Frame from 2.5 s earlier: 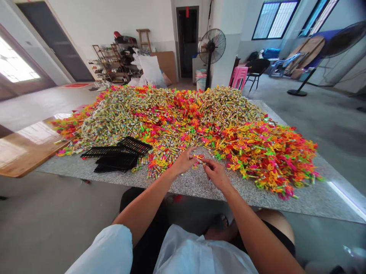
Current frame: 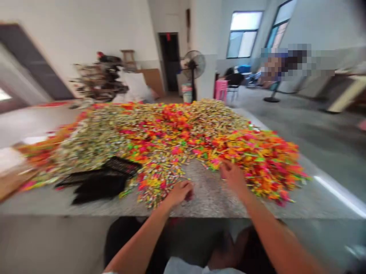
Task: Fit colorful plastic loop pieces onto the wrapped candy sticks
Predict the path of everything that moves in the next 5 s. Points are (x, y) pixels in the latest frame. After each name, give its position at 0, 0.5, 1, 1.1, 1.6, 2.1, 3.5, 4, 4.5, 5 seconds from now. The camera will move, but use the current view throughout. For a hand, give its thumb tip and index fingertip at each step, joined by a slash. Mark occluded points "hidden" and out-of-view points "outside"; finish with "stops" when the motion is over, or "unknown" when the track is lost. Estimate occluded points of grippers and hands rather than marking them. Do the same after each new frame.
pink plastic loop piece: hidden hidden hidden hidden (160, 164) (175, 173) (188, 182) (189, 183) (193, 182) (197, 187)
wrapped candy stick: hidden hidden hidden hidden (183, 163) (190, 176) (195, 181) (197, 182) (199, 182) (202, 187)
left hand: (193, 184)/(192, 189) (163, 160)/(165, 160) unknown
right hand: (218, 170)/(215, 168) (197, 173)/(196, 171) (185, 168)/(183, 164) (185, 168)/(184, 165) (185, 167)/(186, 166) (192, 172)/(193, 173) (197, 177)/(200, 184) (197, 178)/(201, 185) (200, 179)/(201, 183) (201, 183)/(202, 186)

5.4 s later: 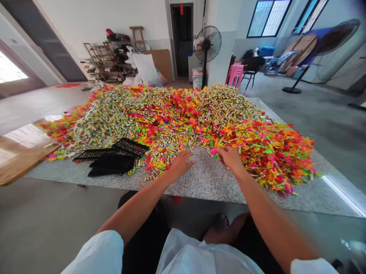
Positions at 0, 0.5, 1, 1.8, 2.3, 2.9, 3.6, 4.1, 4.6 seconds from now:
orange plastic loop piece: hidden hidden hidden (188, 161) (188, 163) (188, 164) (197, 158) stops
wrapped candy stick: hidden hidden (205, 155) (195, 160) (199, 161) (201, 163) (203, 162) (204, 164) (204, 166)
left hand: (194, 161)/(195, 156) (185, 141)/(184, 136) (177, 139)/(177, 139) (189, 152)/(188, 150) (195, 160)/(196, 162) (196, 165)/(196, 165) (197, 163)/(198, 165) (199, 164)/(199, 167) (199, 165)/(199, 168)
right hand: (218, 149)/(217, 150) (206, 151)/(206, 150) (206, 155)/(205, 154) (197, 162)/(198, 161) (200, 164)/(202, 163) (201, 167)/(202, 168) (205, 167)/(202, 162) (206, 166)/(204, 162) (204, 169)/(201, 163)

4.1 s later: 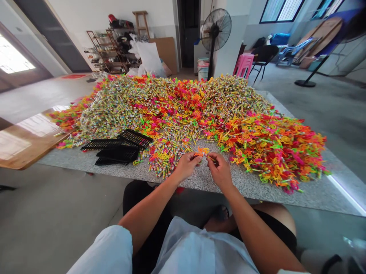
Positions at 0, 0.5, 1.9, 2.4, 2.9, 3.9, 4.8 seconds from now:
pink and yellow-green loop piece: hidden hidden hidden hidden hidden (192, 140) (203, 150)
wrapped candy stick: hidden hidden (191, 156) (202, 164) (206, 163) (208, 158) (207, 158)
left hand: (203, 157)/(203, 160) (203, 158)/(202, 161) (169, 142)/(168, 140) (187, 140)/(186, 138) (179, 135)/(177, 131) (194, 141)/(191, 138) (203, 152)/(202, 153)
right hand: (210, 159)/(208, 155) (208, 162)/(205, 156) (193, 159)/(193, 158) (205, 166)/(205, 166) (208, 166)/(209, 166) (208, 161)/(209, 159) (211, 158)/(209, 157)

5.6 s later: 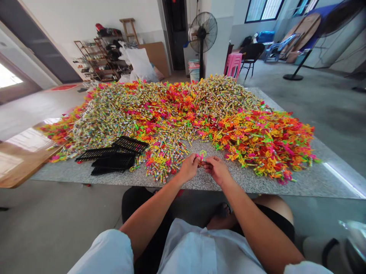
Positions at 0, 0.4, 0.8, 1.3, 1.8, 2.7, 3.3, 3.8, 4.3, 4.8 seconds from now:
pink and yellow-green loop piece: (201, 156) (203, 157) (224, 150) hidden hidden hidden hidden hidden hidden hidden
wrapped candy stick: (204, 162) (207, 162) (229, 148) hidden hidden hidden hidden hidden hidden hidden
wrapped candy stick: hidden hidden hidden hidden (182, 149) (199, 163) (197, 165) (196, 167) (196, 167) hidden
pink and yellow loop piece: hidden hidden hidden hidden hidden hidden (149, 149) (144, 160) (146, 162) (158, 161)
left hand: (201, 158)/(199, 163) (203, 160)/(202, 164) (179, 148)/(178, 147) (157, 147)/(154, 148) (154, 144)/(154, 144) unknown
right hand: (206, 160)/(208, 160) (208, 159)/(211, 159) (226, 147)/(228, 148) (191, 156)/(191, 156) (187, 153)/(187, 153) (200, 165)/(200, 162) (196, 166)/(197, 160) (168, 162)/(173, 162) (173, 155)/(176, 154) (179, 157)/(182, 158)

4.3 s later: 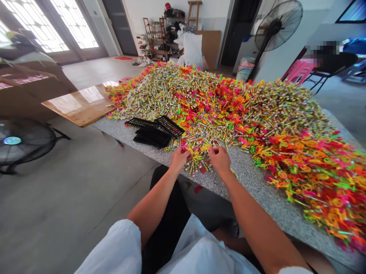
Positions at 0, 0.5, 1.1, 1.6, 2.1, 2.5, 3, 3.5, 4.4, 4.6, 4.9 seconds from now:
pink and yellow loop piece: (184, 147) (197, 150) (215, 155) (229, 158) (233, 159) (234, 161) (235, 157) (237, 160) (239, 160) (241, 162) (243, 163)
wrapped candy stick: (214, 151) (225, 156) (232, 168) (233, 163) (237, 166) (237, 167) (241, 164) (241, 166) (241, 167) (243, 170) (245, 171)
left hand: (192, 151)/(188, 150) (203, 153)/(199, 143) (216, 154)/(213, 154) (228, 161)/(226, 156) (232, 161)/(231, 160) (234, 160)/(232, 161) (236, 157)/(234, 158) (238, 159)/(237, 160) (240, 160)/(238, 162) (240, 161)/(236, 162) (243, 161)/(240, 164)
right hand: (211, 150)/(213, 151) (221, 156)/(222, 158) (233, 171)/(234, 169) (233, 166)/(232, 163) (238, 166)/(235, 163) (239, 167)/(235, 165) (244, 166)/(241, 164) (243, 167)/(240, 164) (242, 170)/(241, 166) (241, 171)/(241, 167) (244, 171)/(243, 167)

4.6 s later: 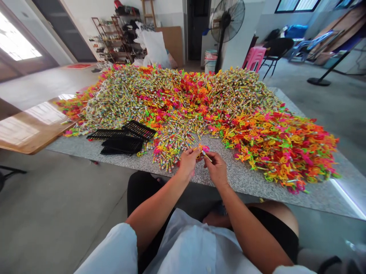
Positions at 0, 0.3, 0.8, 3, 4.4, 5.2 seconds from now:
left hand: (202, 148)/(201, 151) (205, 147)/(204, 151) (207, 151)/(208, 154) (167, 135)/(163, 134) (160, 153)/(156, 150) (189, 147)/(189, 149)
right hand: (205, 157)/(205, 153) (208, 156)/(208, 153) (211, 155)/(209, 150) (199, 154)/(199, 152) (198, 157)/(198, 154) (197, 153)/(195, 151)

